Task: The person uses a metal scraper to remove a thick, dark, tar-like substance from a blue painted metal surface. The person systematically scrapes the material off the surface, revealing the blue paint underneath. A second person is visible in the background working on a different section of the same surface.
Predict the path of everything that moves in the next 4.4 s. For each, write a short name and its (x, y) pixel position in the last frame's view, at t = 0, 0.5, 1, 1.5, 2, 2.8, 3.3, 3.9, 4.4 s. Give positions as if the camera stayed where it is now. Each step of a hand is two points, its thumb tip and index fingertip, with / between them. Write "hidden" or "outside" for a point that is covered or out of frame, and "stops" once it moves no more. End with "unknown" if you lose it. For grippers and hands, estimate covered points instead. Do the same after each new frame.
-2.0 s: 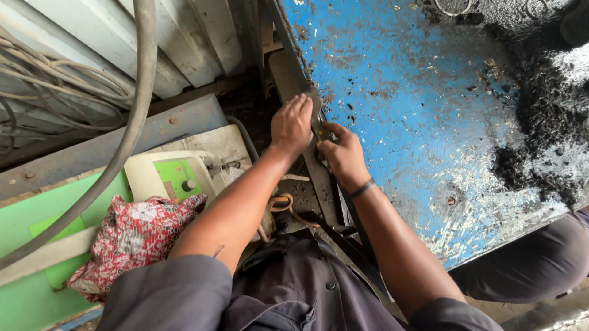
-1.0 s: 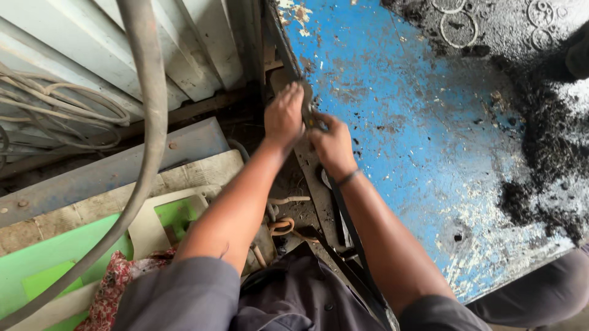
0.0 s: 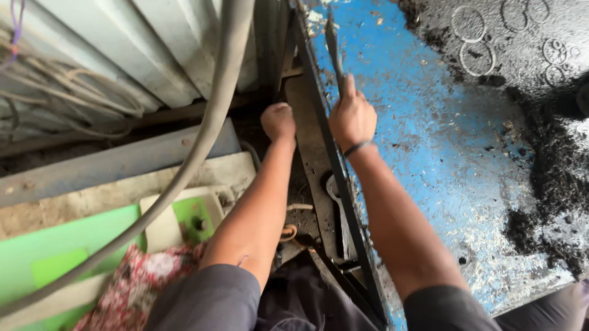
metal scraper: (338, 64) (338, 168) (337, 283) (345, 299) (342, 276) (330, 187) (312, 114) (286, 36) (291, 43)
left hand: (285, 108)/(287, 110) (327, 138)/(324, 143) (341, 290)/(336, 277) (356, 300)/(347, 283) (352, 281)/(342, 269) (335, 194)/(331, 177) (317, 118)/(312, 101) (292, 39)/(286, 35) (235, 32)/(239, 44)
right hand: (341, 98)/(344, 75) (337, 189)/(341, 181) (315, 329)/(322, 312) (329, 329)/(336, 321) (324, 310)/(331, 302) (309, 223)/(312, 217) (294, 151)/(295, 147) (273, 70)/(273, 77) (289, 71)/(299, 62)

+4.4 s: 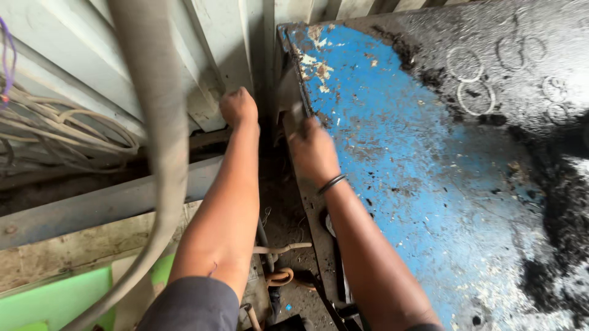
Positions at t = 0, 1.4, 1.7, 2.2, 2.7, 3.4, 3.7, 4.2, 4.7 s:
metal scraper: (296, 109) outside outside outside outside outside outside outside outside
left hand: (243, 93)/(247, 102) outside outside outside outside outside outside outside outside
right hand: (294, 134)/(304, 125) outside outside outside outside outside outside outside outside

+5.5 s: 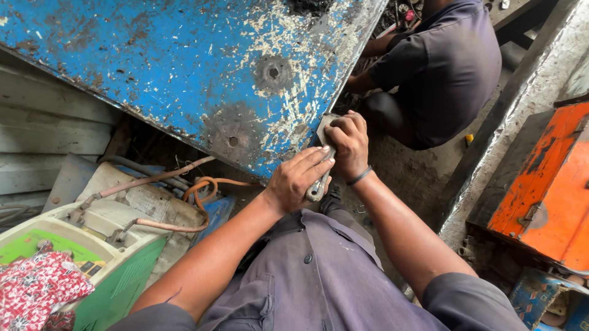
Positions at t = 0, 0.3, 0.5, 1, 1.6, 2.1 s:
metal scraper: (324, 154) (325, 153) (326, 153) (325, 151) (327, 149) (331, 144)
right hand: (326, 136)/(326, 128) (327, 134)/(327, 125) (329, 132)/(328, 125) (326, 131)/(326, 123) (328, 132)/(327, 121) (333, 127)/(331, 117)

